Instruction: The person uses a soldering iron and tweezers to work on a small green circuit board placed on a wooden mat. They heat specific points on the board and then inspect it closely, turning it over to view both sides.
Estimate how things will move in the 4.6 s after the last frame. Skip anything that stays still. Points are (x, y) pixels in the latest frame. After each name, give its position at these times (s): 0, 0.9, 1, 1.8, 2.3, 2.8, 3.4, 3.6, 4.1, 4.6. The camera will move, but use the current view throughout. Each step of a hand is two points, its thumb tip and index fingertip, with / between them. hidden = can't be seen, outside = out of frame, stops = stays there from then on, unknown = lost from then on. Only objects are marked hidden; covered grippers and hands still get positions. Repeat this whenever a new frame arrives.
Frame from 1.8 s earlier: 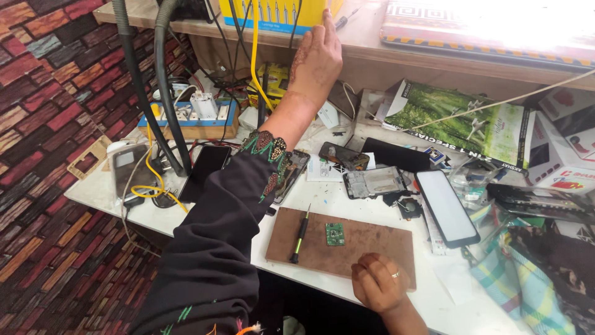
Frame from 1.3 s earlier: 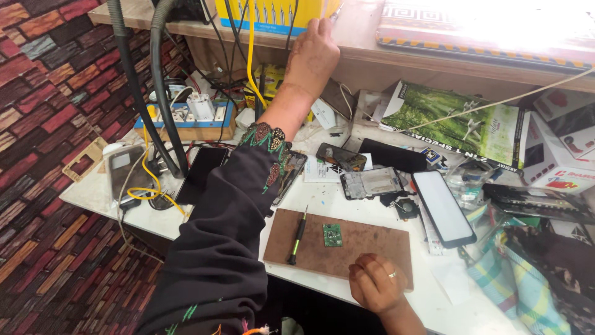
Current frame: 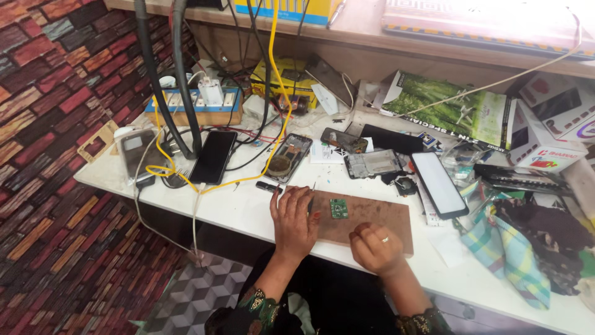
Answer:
black and green precision screwdriver: (311, 203) (311, 203) (311, 203) (311, 203) (311, 203) (311, 203) (303, 205) (302, 203) (356, 196) (432, 219)
left hand: (318, 210)/(311, 193) (319, 210)/(306, 195) (318, 209)/(306, 196) (313, 213)/(300, 200) (307, 208)/(302, 198) (300, 206)/(298, 192) (281, 219)/(278, 184) (280, 217)/(275, 183) (284, 211)/(277, 180) (295, 206)/(284, 182)
right hand: (357, 228)/(359, 236) (365, 227)/(384, 211) (362, 228)/(381, 212) (363, 231)/(383, 218) (364, 229)/(383, 216) (364, 224)/(379, 213) (311, 237)/(300, 226) (302, 232)/(295, 221) (350, 208)/(348, 203) (453, 204)/(431, 197)

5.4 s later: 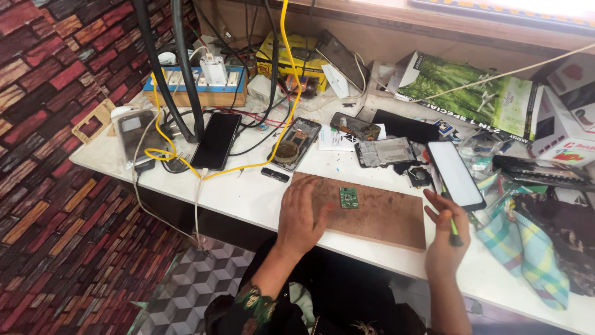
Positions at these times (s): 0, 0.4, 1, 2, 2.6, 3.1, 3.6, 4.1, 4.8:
black and green precision screwdriver: (452, 223) (428, 230) (440, 229) (459, 232) (428, 223) (448, 222) (440, 228) (420, 224) (420, 224)
left hand: (332, 203)/(316, 177) (332, 241)/(334, 173) (324, 240)/(345, 170) (320, 240)/(335, 169) (352, 219)/(341, 195) (358, 216)/(347, 194) (359, 214)/(345, 192) (360, 213)/(345, 189) (365, 217)/(348, 190)
right hand: (447, 212)/(439, 199) (417, 220)/(420, 207) (430, 220)/(430, 211) (455, 223)/(453, 211) (418, 212)/(418, 209) (437, 208)/(436, 201) (451, 251)/(428, 219) (437, 243)/(425, 210) (473, 221)/(481, 224)

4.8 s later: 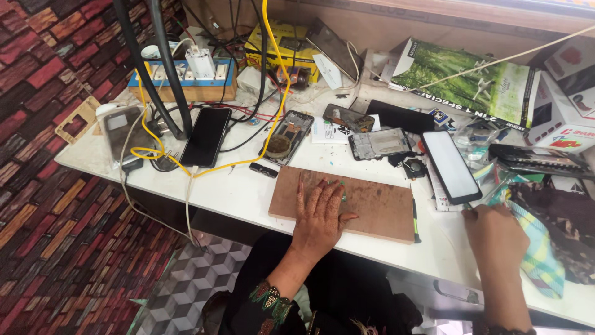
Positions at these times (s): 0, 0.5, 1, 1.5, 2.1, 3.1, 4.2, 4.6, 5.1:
narrow green circuit board: hidden (456, 202) (355, 192) (350, 202) (351, 201) (347, 201) (329, 193) (330, 189) (327, 177)
left hand: (356, 213)/(339, 186) (354, 211)/(338, 185) (347, 206)/(337, 178) (344, 204)/(337, 190) (343, 205)/(335, 196) (337, 204)/(331, 204) (326, 198)/(323, 187) (330, 197)/(328, 190) (327, 188)/(324, 185)
right hand: (469, 214)/(477, 216) (470, 211)/(462, 205) (371, 197)/(364, 197) (362, 202)/(357, 203) (375, 207)/(367, 194) (365, 207)/(359, 194) (384, 165)/(380, 161) (383, 123)/(375, 118) (364, 111)/(354, 106)

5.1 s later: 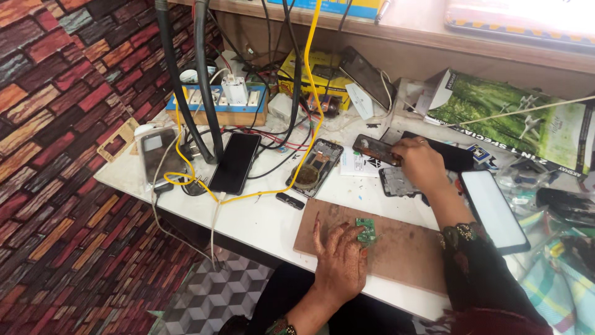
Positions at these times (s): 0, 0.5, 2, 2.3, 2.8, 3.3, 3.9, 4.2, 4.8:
narrow green circuit board: (364, 238) (364, 243) hidden hidden hidden hidden hidden hidden (362, 268)
narrow green circuit board with gold patch: (394, 154) (411, 152) (411, 212) (411, 220) (412, 233) (406, 235) (406, 231) (412, 232) (437, 229)
left hand: (364, 251)/(360, 246) (364, 254)/(362, 247) (372, 262)/(371, 253) (372, 261)/(372, 252) (372, 261)/(372, 251) (372, 262)/(372, 249) (370, 261)/(369, 252) (372, 264)/(372, 255) (359, 278)/(354, 273)
right hand: (403, 157)/(393, 151) (427, 155)/(418, 149) (416, 228)/(414, 219) (418, 227)/(415, 222) (427, 230)/(421, 217) (419, 233)/(416, 219) (420, 232)/(427, 223) (425, 232)/(434, 223) (450, 229)/(454, 225)

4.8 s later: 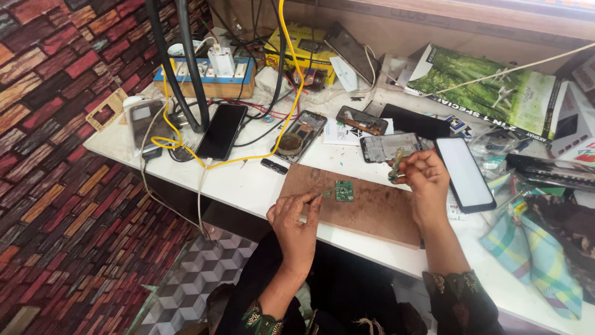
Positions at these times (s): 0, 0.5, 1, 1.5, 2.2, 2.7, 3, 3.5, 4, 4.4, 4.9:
square green circuit board: (344, 191) (344, 191) (344, 191) (344, 189) (346, 186) (352, 196) (354, 198) (364, 195) (364, 190) stops
narrow green circuit board with gold patch: (396, 166) (395, 168) (397, 166) (396, 167) (397, 165) (396, 168) (394, 170) (374, 169) (371, 165) stops
left hand: (321, 201)/(316, 197) (312, 204)/(303, 205) (331, 203)/(322, 172) (336, 201)/(336, 164) (339, 199)/(341, 164) (344, 210)/(340, 188) (345, 212)/(342, 193) (355, 204)/(357, 184) (359, 199)/(357, 179) (359, 198)/(355, 181) (360, 197)/(353, 173)
right hand: (407, 166)/(410, 161) (408, 167)/(404, 161) (409, 163)/(405, 159) (406, 162)/(403, 159) (408, 162)/(404, 159) (408, 162)/(403, 159) (405, 163)/(398, 161) (376, 178)/(375, 179) (373, 178)/(371, 175) stops

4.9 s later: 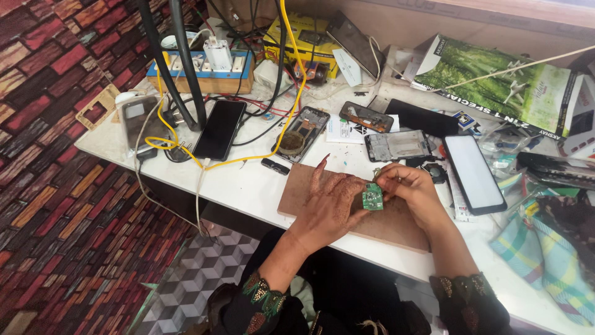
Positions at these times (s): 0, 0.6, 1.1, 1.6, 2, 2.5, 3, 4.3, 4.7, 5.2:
square green circuit board: (373, 196) (377, 187) (379, 150) (388, 145) (380, 147) stops
narrow green circuit board: (324, 205) (324, 205) (324, 205) (324, 205) (324, 205) (314, 205) hidden (361, 177) stops
narrow green circuit board with gold patch: (377, 173) (408, 170) (433, 167) (434, 163) (425, 165) (416, 169) (413, 170) (394, 179) stops
left hand: (368, 209)/(361, 185) (370, 203)/(357, 168) (378, 157)/(377, 127) (383, 154)/(385, 123) (358, 163)/(355, 140) (307, 213)/(305, 197) (309, 211)/(309, 191) (348, 178)/(347, 166) (348, 177)/(351, 172) (350, 179)/(353, 173)
right hand: (382, 182)/(380, 183) (405, 171)/(396, 171) (456, 161)/(449, 158) (456, 159)/(447, 156) (446, 161)/(437, 157) (435, 162)/(426, 160) (431, 161)/(423, 160) (373, 182)/(371, 174) stops

